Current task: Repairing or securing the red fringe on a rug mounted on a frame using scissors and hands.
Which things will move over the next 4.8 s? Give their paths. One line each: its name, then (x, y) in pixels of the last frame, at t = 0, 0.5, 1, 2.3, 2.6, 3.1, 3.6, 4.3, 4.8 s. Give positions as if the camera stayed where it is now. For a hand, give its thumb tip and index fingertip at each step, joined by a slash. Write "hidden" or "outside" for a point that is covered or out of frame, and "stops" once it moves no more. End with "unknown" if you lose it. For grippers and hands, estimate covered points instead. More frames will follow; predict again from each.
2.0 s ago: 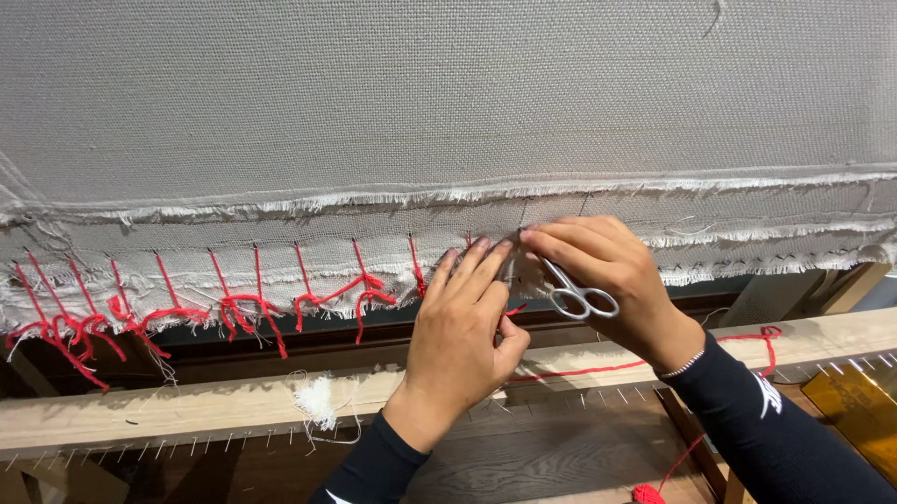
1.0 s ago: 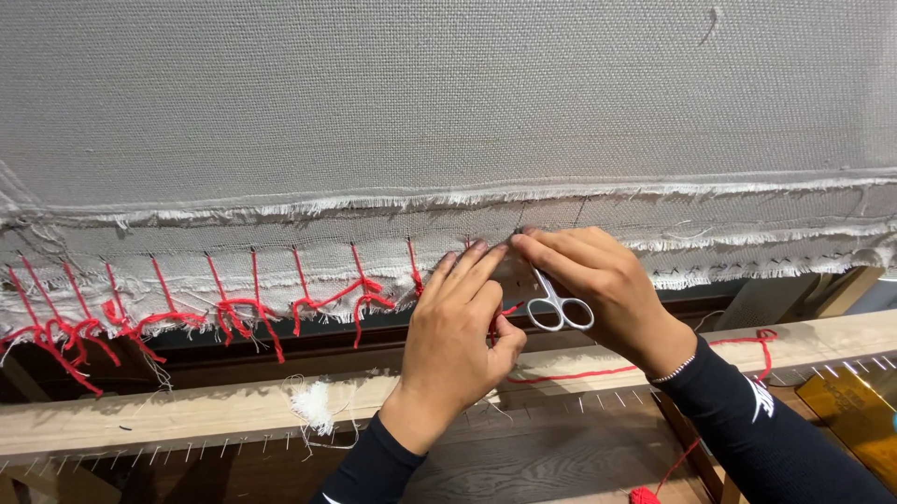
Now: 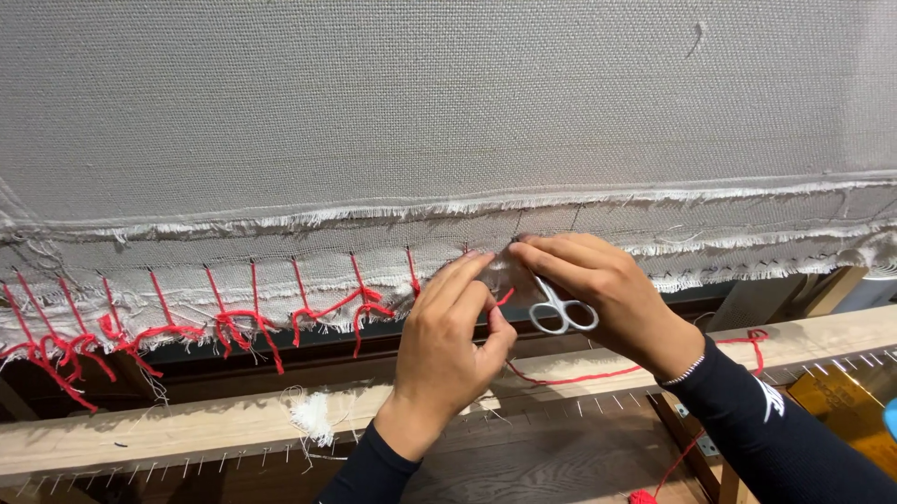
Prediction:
small metal scissors: (554, 300) (644, 280) (631, 264) (551, 372) (524, 372) (506, 377) stops
long red yarn strand: (568, 381) (566, 377) (563, 369) (535, 330) (533, 327) (545, 336) (547, 336) (541, 341) (543, 346)
left hand: (497, 313)/(484, 310) (520, 268)/(509, 269) (517, 255)/(504, 265) (507, 246)/(501, 237) (510, 246)/(503, 240) (514, 244)/(507, 238) (517, 245)/(506, 233) (518, 252)/(513, 245) (519, 262)/(517, 246)
right hand: (538, 301)/(516, 246) (591, 271)/(581, 250) (585, 263)/(575, 245) (565, 383)/(564, 356) (541, 388)/(529, 363) (550, 313)/(550, 313) (545, 287)/(528, 278) (568, 347)/(551, 338) (570, 360)/(554, 352)

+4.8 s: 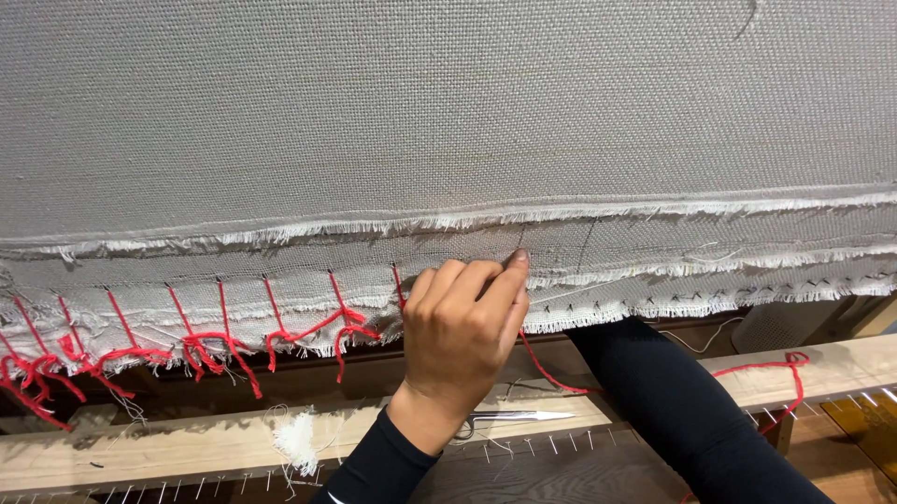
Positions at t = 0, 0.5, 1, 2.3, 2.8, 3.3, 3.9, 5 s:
small metal scissors: (502, 417) (502, 417) (502, 417) (502, 417) (502, 417) (554, 429) (624, 401) (614, 423)
long red yarn strand: (549, 378) (561, 374) (554, 369) (541, 392) (536, 399) (533, 445) (537, 449) (540, 451)
left hand: (524, 281)/(523, 263) (526, 296)/(526, 261) (548, 350)/(531, 310) (507, 352)/(522, 348) (513, 356)/(529, 351) (517, 359)/(529, 350) (525, 365)/(529, 351) (514, 363)/(520, 355)
right hand: (582, 370)/(565, 360) (580, 378)/(565, 370) (543, 322)/(532, 319) (568, 422)/(567, 423) (555, 421)/(553, 410) (583, 422)/(585, 403) (638, 359)/(633, 320) (648, 465)/(644, 455)

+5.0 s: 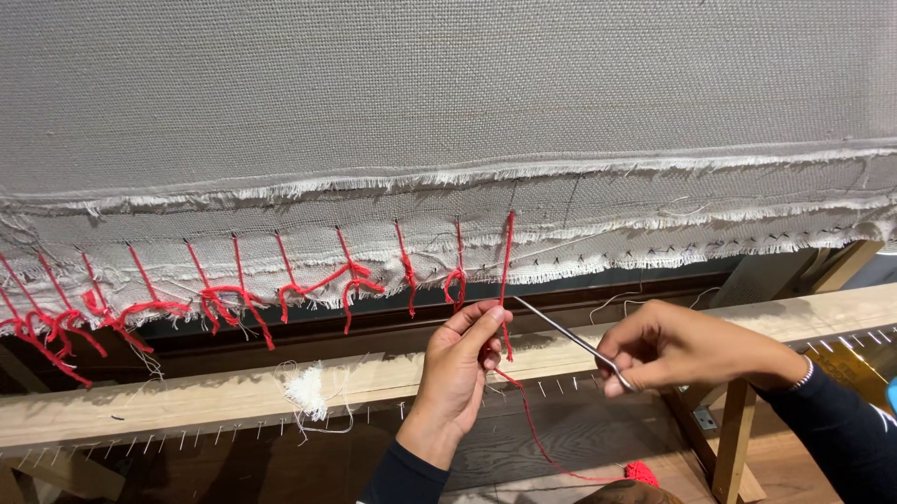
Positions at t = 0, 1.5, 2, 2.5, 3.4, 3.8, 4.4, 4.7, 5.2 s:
small metal scissors: (577, 342) (630, 340) stops
long red yarn strand: (516, 384) (517, 394) (538, 362) (625, 289) (710, 339) stops
short red yarn piece: hidden (510, 245) (510, 245) (510, 245) (505, 248) (514, 232) (532, 252) (523, 254) (524, 261)
left hand: (494, 312)/(500, 306) (490, 306)/(496, 296) (478, 304)/(481, 297) (487, 307)/(491, 299) (504, 316)/(500, 296) (504, 321)/(497, 302) (508, 320)/(503, 299) (510, 321)/(513, 300) (518, 268)/(515, 260)
right hand: (613, 393)/(611, 388) (545, 334)/(539, 313) (565, 379)/(575, 401) (726, 282)/(705, 291) (582, 282)/(585, 268) (507, 240)/(519, 241) (540, 276)/(539, 252) (535, 280)/(529, 263) (534, 280)/(527, 275)

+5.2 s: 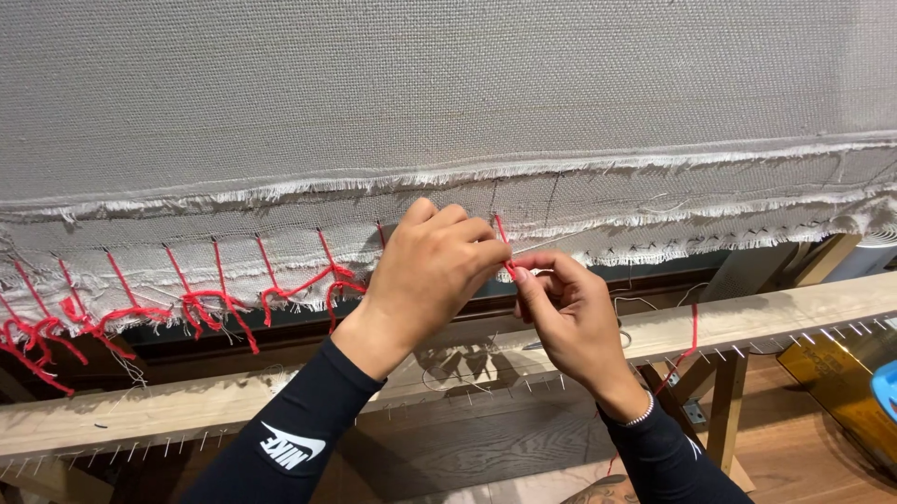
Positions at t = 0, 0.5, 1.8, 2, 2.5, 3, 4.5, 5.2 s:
short red yarn piece: (507, 258) (502, 257) (504, 267) (505, 267) (506, 269) (524, 264) (490, 262) (481, 250)
left hand: (500, 265)/(497, 256) (487, 250)/(485, 249) (479, 274)/(475, 270) (484, 286)/(478, 286) (499, 303)/(495, 303) (517, 284)/(515, 284) (475, 248)/(474, 248) (468, 248)/(468, 243)
right hand: (519, 277)/(512, 272) (512, 289)/(504, 282) (514, 295)/(501, 271) (513, 295)/(499, 269) (514, 295)/(500, 272) (536, 286)/(526, 268) (523, 343)/(502, 302) (474, 347)/(459, 305)

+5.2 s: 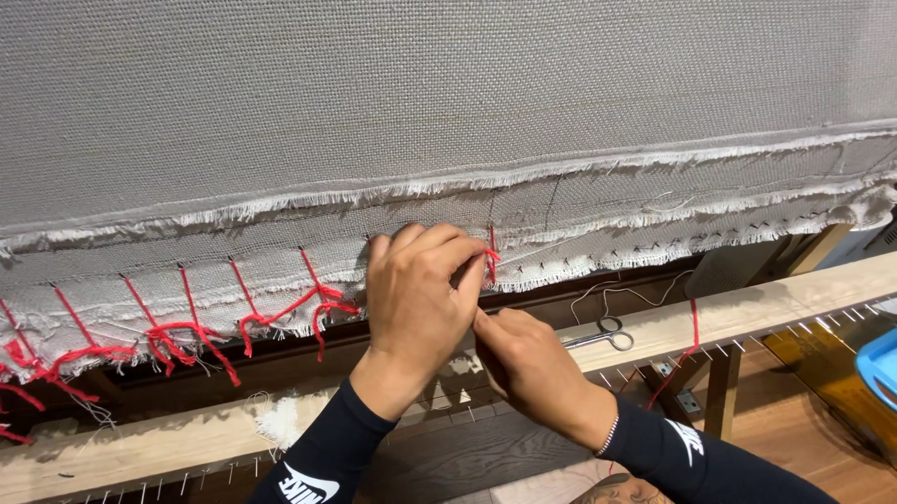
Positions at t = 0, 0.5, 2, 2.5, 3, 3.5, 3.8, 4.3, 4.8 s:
short red yarn piece: (492, 256) (484, 253) (484, 247) (488, 276) (481, 265) (477, 282) (482, 277) (470, 271) (465, 260)
left hand: (482, 256)/(481, 251) (470, 248)/(474, 243) (451, 307)/(455, 302) (454, 305)/(458, 300) (459, 310)/(456, 303) (457, 291)/(454, 282) (468, 277)/(465, 263) (448, 271)/(447, 258) (450, 295)/(457, 283)
right hand: (488, 357)/(470, 314) (462, 308)/(445, 314) (518, 242)/(489, 247) (541, 304)/(522, 292) (504, 346)/(495, 305) (474, 341)/(468, 304) (471, 337)/(469, 305) (468, 323)/(463, 283) (474, 297)/(448, 270)

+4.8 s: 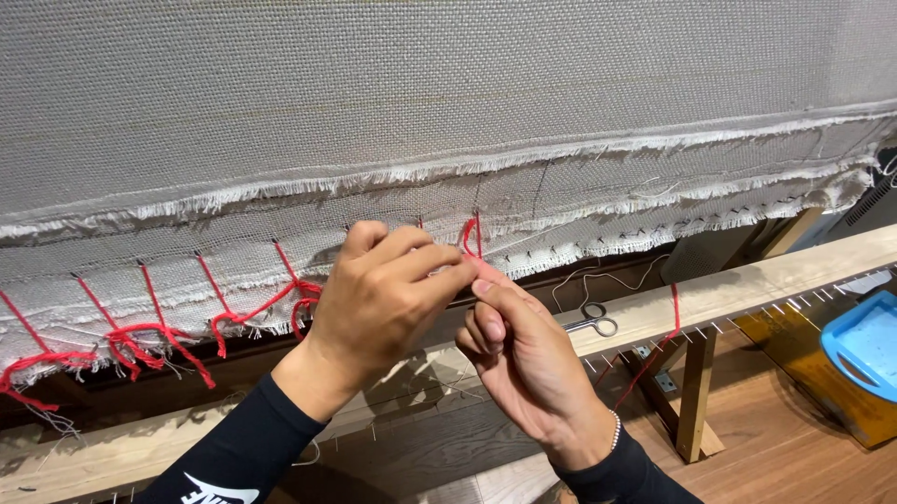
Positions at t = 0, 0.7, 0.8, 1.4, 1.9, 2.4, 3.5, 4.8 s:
short red yarn piece: (474, 242) (470, 232) (468, 229) (463, 231) (487, 219) (485, 214) (479, 235) (472, 268)
left hand: (460, 279)/(467, 267) (450, 234)/(449, 227) (449, 235)/(448, 226) (442, 228)/(439, 220) (477, 209)/(476, 200) (467, 207)/(466, 200) (469, 214)/(468, 208) (459, 225)/(449, 219)
right hand: (484, 281)/(453, 254) (480, 254)/(483, 228) (469, 257)/(478, 228) (467, 261)/(478, 230) (507, 224)/(518, 165) (487, 239)/(486, 205) (496, 276)/(495, 259) (470, 207)/(463, 186)

